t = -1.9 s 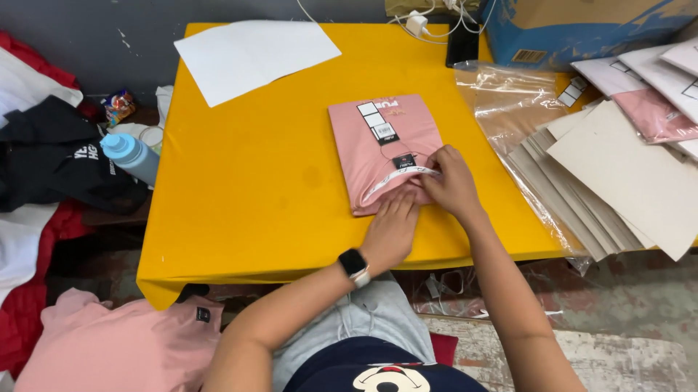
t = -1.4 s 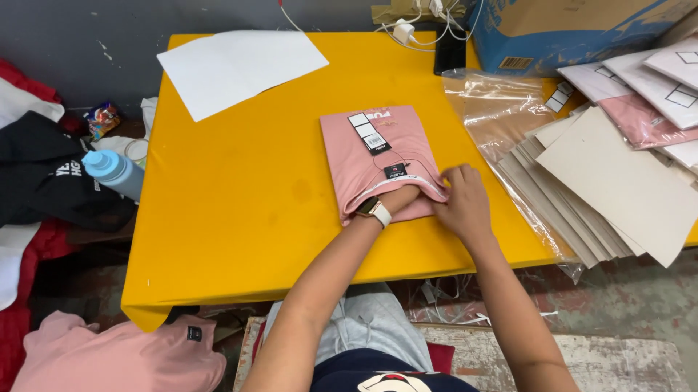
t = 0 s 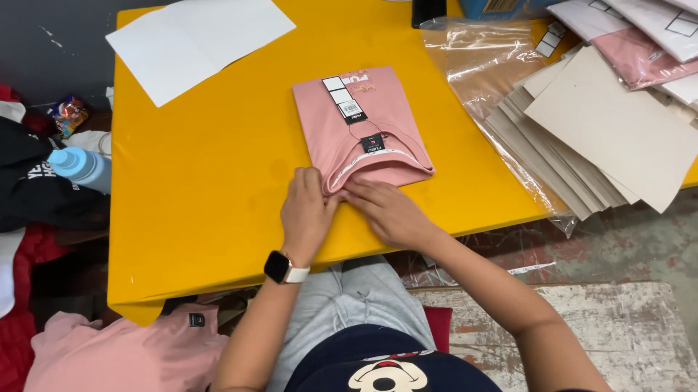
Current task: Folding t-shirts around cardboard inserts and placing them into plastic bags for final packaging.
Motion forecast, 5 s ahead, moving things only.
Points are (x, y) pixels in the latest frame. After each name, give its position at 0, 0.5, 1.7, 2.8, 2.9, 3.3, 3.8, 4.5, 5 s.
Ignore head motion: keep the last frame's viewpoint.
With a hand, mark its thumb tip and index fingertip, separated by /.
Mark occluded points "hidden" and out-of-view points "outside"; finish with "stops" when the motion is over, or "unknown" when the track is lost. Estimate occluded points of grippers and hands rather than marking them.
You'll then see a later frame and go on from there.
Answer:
folded pink t-shirt: (361, 131) (362, 132) (363, 138) (366, 137) (366, 137) (362, 134) (373, 143) (390, 152) (399, 155)
left hand: (336, 196)/(320, 180) (326, 205)/(328, 202) (323, 211)/(324, 211) (415, 192)/(414, 188) (420, 185)/(419, 184) (393, 188)/(391, 162) (408, 187)/(405, 174) (278, 58)/(281, 42) (233, 49)/(239, 32)
right hand: (368, 211)/(348, 199) (349, 197)/(344, 188) (414, 137)/(412, 131) (441, 178)/(446, 165) (439, 177)/(442, 175) (435, 176)/(434, 174) (445, 190)/(422, 189) (435, 169)/(442, 146) (442, 169)/(448, 155)

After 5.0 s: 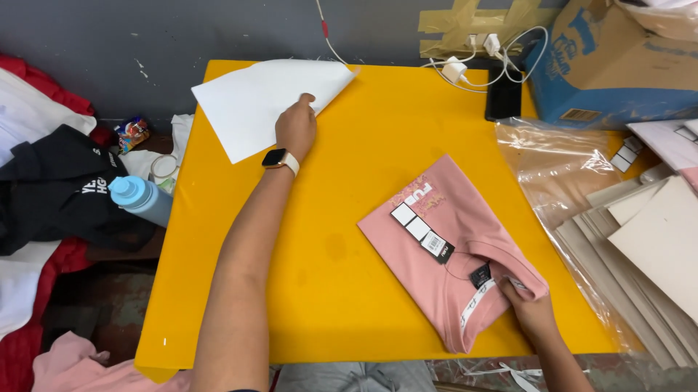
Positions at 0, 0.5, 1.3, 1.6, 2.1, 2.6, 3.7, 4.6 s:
folded pink t-shirt: (453, 250) (456, 251) (446, 267) (415, 257) (411, 264) (402, 273) (408, 302) (411, 301)
white tissue paper sheet: (270, 105) (279, 104) (318, 255) (296, 257) (293, 256) (311, 242) (390, 263) (397, 256)
left hand: (303, 116)/(312, 101) (314, 116)/(317, 107) (311, 287)/(312, 245) (308, 290)/(311, 251) (289, 271)/(293, 236) (295, 270)/(284, 255) (385, 348)/(389, 303) (412, 290)/(388, 239)
right hand: (500, 279)/(506, 263) (505, 279)/(513, 258) (499, 280)/(497, 256) (461, 261)/(459, 231) (454, 268)/(474, 236) (413, 271)/(423, 254) (422, 309)/(419, 264) (467, 177)/(482, 162)

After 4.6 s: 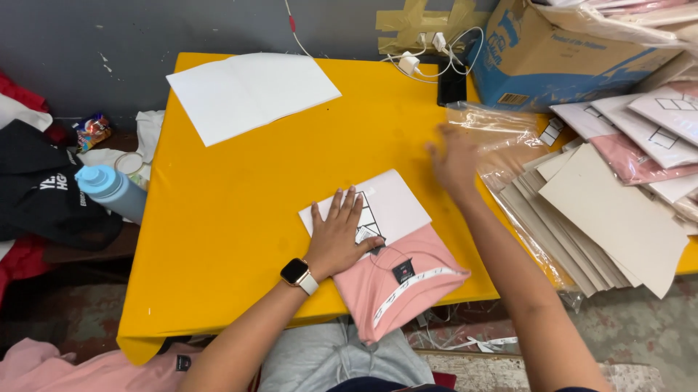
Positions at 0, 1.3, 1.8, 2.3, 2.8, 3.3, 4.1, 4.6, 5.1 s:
folded pink t-shirt: (384, 256) (384, 273) stops
white tissue paper sheet: (369, 215) (370, 232) (383, 229) (383, 229) (383, 229) (383, 229) (383, 229) (377, 228) (376, 231)
clear plastic bag: hidden (339, 103) (273, 105) (317, 110) (325, 115) (331, 121) (365, 132) (385, 151) (373, 161)
left hand: (383, 237)/(360, 200) (387, 243)/(379, 205) (331, 178)/(339, 164) (317, 177)/(316, 162) (325, 144)/(337, 133) (342, 163)/(333, 152) (329, 171)/(333, 167) (328, 200)/(341, 192) (313, 214)/(311, 219)
right hand: (425, 146)/(437, 133) (276, 99)/(285, 82) (352, 165)/(347, 149) (364, 161)/(366, 159) (381, 145)/(377, 143) (372, 154)/(381, 139) (412, 168)/(413, 167) (414, 227)/(408, 208) (408, 237)/(400, 216)

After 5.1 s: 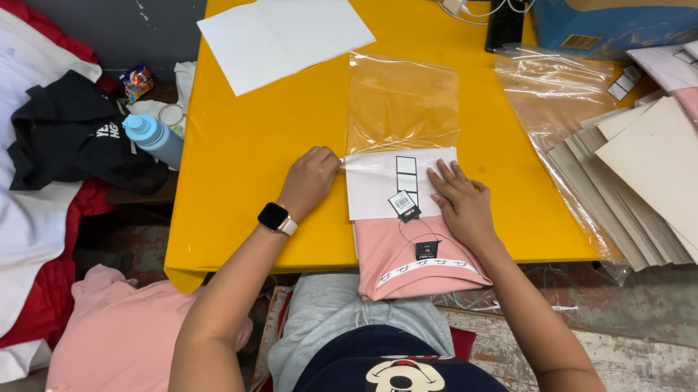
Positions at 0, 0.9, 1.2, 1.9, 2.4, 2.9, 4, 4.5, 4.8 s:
folded pink t-shirt: (412, 226) (394, 200) (388, 187) (386, 200) (371, 186) (357, 174) (378, 201) (386, 208) (383, 212)
white tissue paper sheet: (401, 185) (382, 161) (372, 153) (370, 165) (352, 144) (343, 136) (369, 234) (403, 248) (387, 254)
clear plastic bag: (401, 109) (379, 163) (383, 180) (387, 198) (373, 194) (359, 187) (382, 192) (380, 197) (383, 203)
left hand: (337, 164)/(336, 170) (351, 234)/(354, 233) (363, 266)/(362, 264) (443, 292)/(461, 273) (434, 298)/(461, 276) (429, 307)/(452, 288) (345, 298)/(349, 277) (362, 198)/(356, 162) (373, 189)/(367, 158)
right hand: (435, 192)/(427, 171) (456, 248)/(452, 216) (445, 224)/(466, 224) (433, 269)/(423, 265) (413, 238)/(402, 227) (383, 200)/(362, 184) (560, 129)/(583, 112) (411, 198)/(409, 168) (392, 193)/(383, 162)

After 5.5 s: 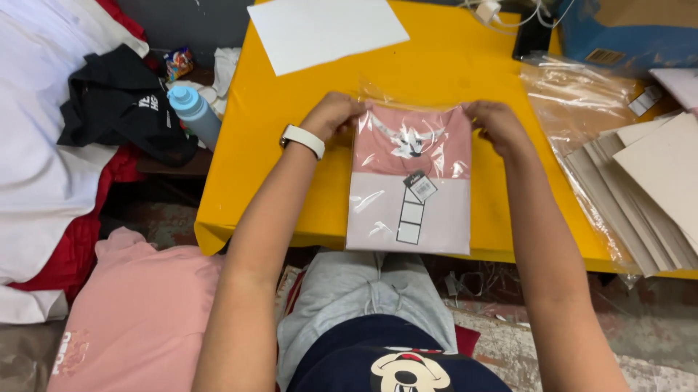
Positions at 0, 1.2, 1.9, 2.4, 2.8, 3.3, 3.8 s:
folded pink t-shirt: (410, 172) (423, 114) (418, 118) (416, 119) (414, 120) (420, 117) (425, 125)
white tissue paper sheet: (409, 212) (423, 89) (415, 93) (412, 95) (412, 95) (419, 94) (426, 100)
clear plastic bag: (410, 172) (425, 130) (420, 137) (416, 136) (416, 138) (421, 137) (423, 142)
left hand: (369, 103)/(358, 113) (371, 138)/(373, 124) (401, 176)/(405, 144) (400, 179)/(406, 145) (400, 179)/(405, 144) (393, 186)/(403, 150) (385, 220)/(394, 178)
right hand: (470, 110)/(469, 112) (463, 160)/(464, 150) (375, 228)/(374, 224) (364, 215)/(366, 214) (487, 270)/(483, 265) (571, 248)/(575, 223) (475, 205)/(462, 186)

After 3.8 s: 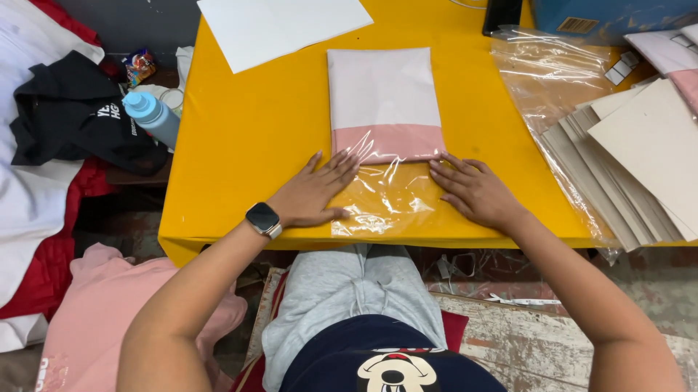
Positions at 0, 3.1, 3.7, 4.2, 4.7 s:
folded pink t-shirt: (385, 114) (348, 137) (364, 165) (367, 165) (368, 171)
white tissue paper sheet: (383, 88) (343, 115) (363, 136) (364, 135) (365, 141)
clear plastic bag: (385, 133) (345, 129) (363, 159) (367, 157) (368, 163)
left hand: (351, 217)/(359, 172) (368, 150)/(373, 124) (366, 184)/(363, 123) (367, 167)/(359, 107) (357, 130)/(345, 107)
right hand: (443, 194)/(430, 174) (366, 144)/(355, 109) (361, 153)/(356, 118) (446, 110)/(460, 89) (369, 137)/(365, 112)

